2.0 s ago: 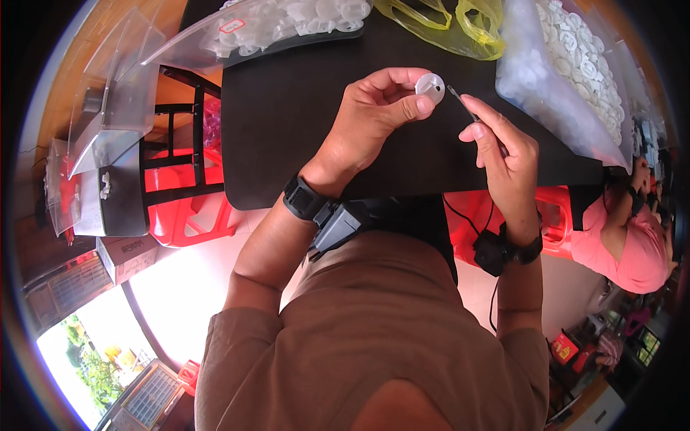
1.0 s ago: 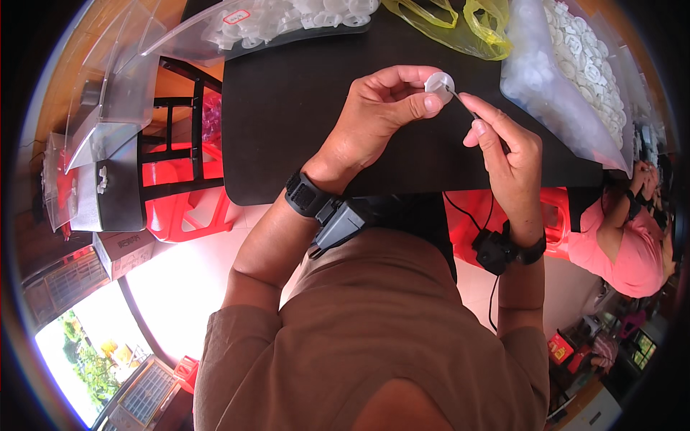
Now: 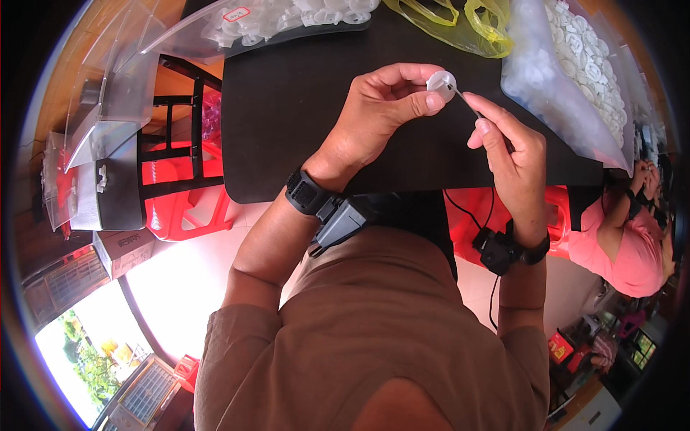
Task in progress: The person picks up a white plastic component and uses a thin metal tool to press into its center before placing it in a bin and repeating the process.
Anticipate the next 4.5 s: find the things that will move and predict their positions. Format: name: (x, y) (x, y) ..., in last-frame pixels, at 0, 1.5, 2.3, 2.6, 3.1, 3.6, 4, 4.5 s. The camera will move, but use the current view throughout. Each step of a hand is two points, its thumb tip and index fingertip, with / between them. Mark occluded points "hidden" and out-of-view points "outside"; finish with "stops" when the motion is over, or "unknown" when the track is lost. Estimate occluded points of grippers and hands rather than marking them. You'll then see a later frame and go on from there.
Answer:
round white plastic component: hidden (445, 89) (443, 98) (443, 81) (441, 81) (442, 82) (455, 105) (430, 88)
thin metal tool: (468, 103) (461, 97) (450, 106) (469, 85) (457, 87) (453, 97) (468, 86) (462, 101)
right hand: (485, 121)/(469, 97) (489, 119)/(471, 95) (490, 118)/(468, 102) (500, 112)/(482, 85) (487, 118)/(467, 86) (482, 122)/(462, 94) (463, 108)/(459, 97) (473, 121)/(461, 98)

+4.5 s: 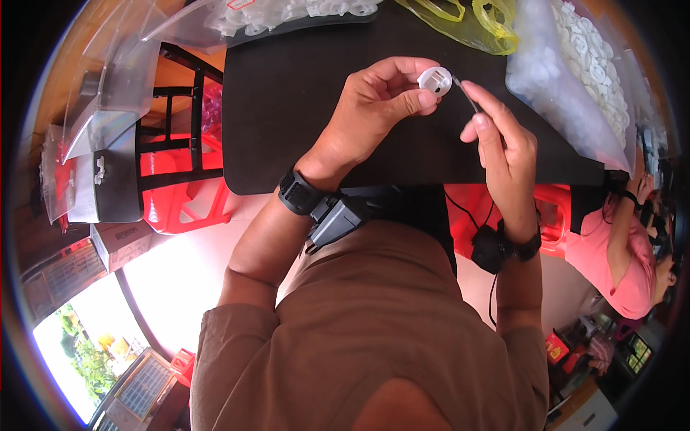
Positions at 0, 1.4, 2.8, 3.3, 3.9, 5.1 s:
thin metal tool: (468, 96) (457, 97) (452, 86) (447, 85) (441, 93) (437, 93)
right hand: (478, 116)/(467, 92) (487, 129)/(466, 95) (493, 116)/(464, 85) (485, 119)/(459, 86) (479, 130)/(454, 95) (475, 129)/(450, 97)

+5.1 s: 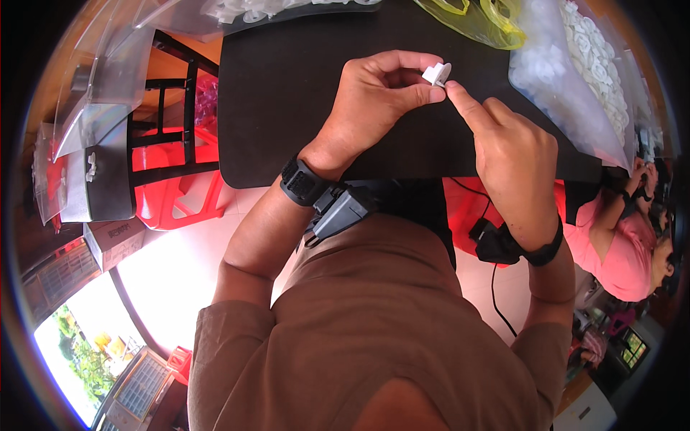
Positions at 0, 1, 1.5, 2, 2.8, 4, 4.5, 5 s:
thin metal tool: (444, 85) (464, 76) (462, 77) (458, 78) (454, 83) (459, 81) (455, 81) (450, 84)
right hand: (482, 123)/(457, 89) (504, 114)/(480, 79) (503, 116)/(478, 80) (502, 117)/(476, 82) (503, 116)/(472, 85) (512, 120)/(478, 85) (504, 119)/(475, 81) (492, 124)/(466, 84)

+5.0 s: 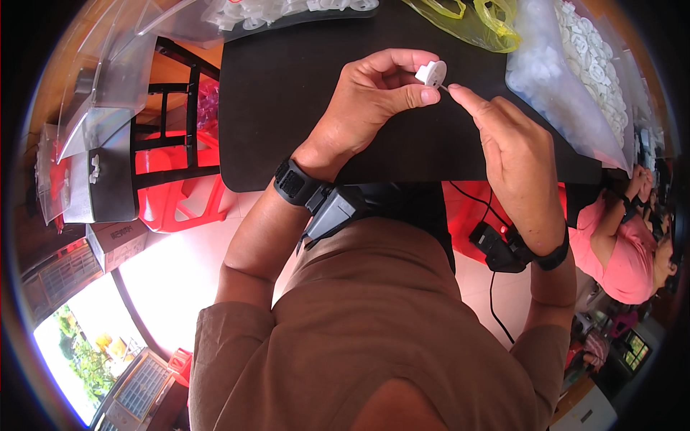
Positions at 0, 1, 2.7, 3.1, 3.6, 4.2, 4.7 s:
round white plastic component: (432, 74) (430, 75) (427, 73) (431, 67) (433, 66) (476, 58) (489, 41)
thin metal tool: (444, 88) (439, 88) (435, 86) (458, 85) (482, 69) (516, 64) (533, 60)
left hand: (434, 96)/(435, 59) (432, 96)/(432, 62) (429, 92)/(430, 62) (419, 77)/(428, 48) (419, 74)/(432, 44) (470, 70)/(482, 38) (483, 49)/(493, 29)
right hand: (487, 128)/(459, 88) (481, 131)/(451, 88) (483, 127)/(449, 88) (498, 124)/(477, 87) (514, 109)/(499, 72) (550, 107)/(537, 67) (553, 103)/(546, 69)

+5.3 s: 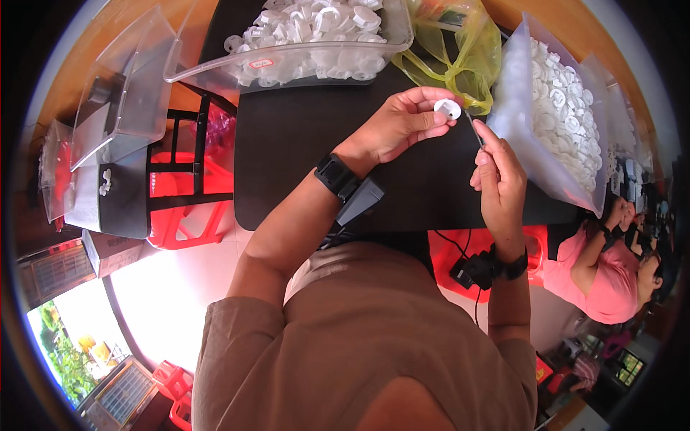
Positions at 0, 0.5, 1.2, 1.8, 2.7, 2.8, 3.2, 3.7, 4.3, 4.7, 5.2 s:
thin metal tool: (474, 128) (472, 115) (467, 122) (461, 119) (460, 118) (460, 119) (460, 121) (529, 122) (525, 105) (535, 107) (537, 103)
left hand: (441, 115)/(453, 97) (442, 117)/(452, 97) (443, 119)/(450, 101) (441, 118)/(452, 102) (443, 119)/(453, 100) (445, 120)/(453, 102) (446, 126)/(453, 107) (438, 117)/(444, 92) (392, 49)/(406, 12) (447, 126)/(470, 107) (465, 149)/(484, 128)
right hand: (484, 154)/(476, 126) (491, 151)/(481, 121) (489, 153)/(477, 125) (492, 150)/(475, 121) (490, 150)/(472, 118) (491, 151)/(472, 118) (489, 150)/(471, 122) (534, 144)/(536, 119) (523, 120)/(521, 107) (524, 120)/(519, 97) (527, 115)/(527, 118)

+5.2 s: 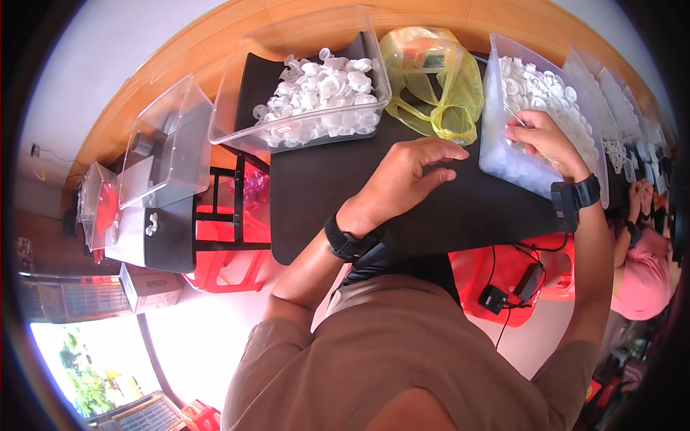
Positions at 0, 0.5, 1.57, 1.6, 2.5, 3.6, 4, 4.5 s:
thin metal tool: (516, 117) (482, 139) (459, 141) (461, 142) (445, 128) (438, 142) stops
round white plastic component: hidden (476, 143) (438, 149) (440, 147) (427, 138) stops
left hand: (450, 175)/(463, 152) (457, 159)/(460, 120) (438, 157)/(442, 137) (439, 157)/(441, 137) (427, 148)/(429, 128) (420, 146)/(423, 129) stops
right hand: (509, 131)/(511, 134) (498, 140)/(480, 132) (448, 151)/(451, 149) (446, 153)/(449, 151) (443, 143)/(438, 142) (459, 161)/(444, 140) stops

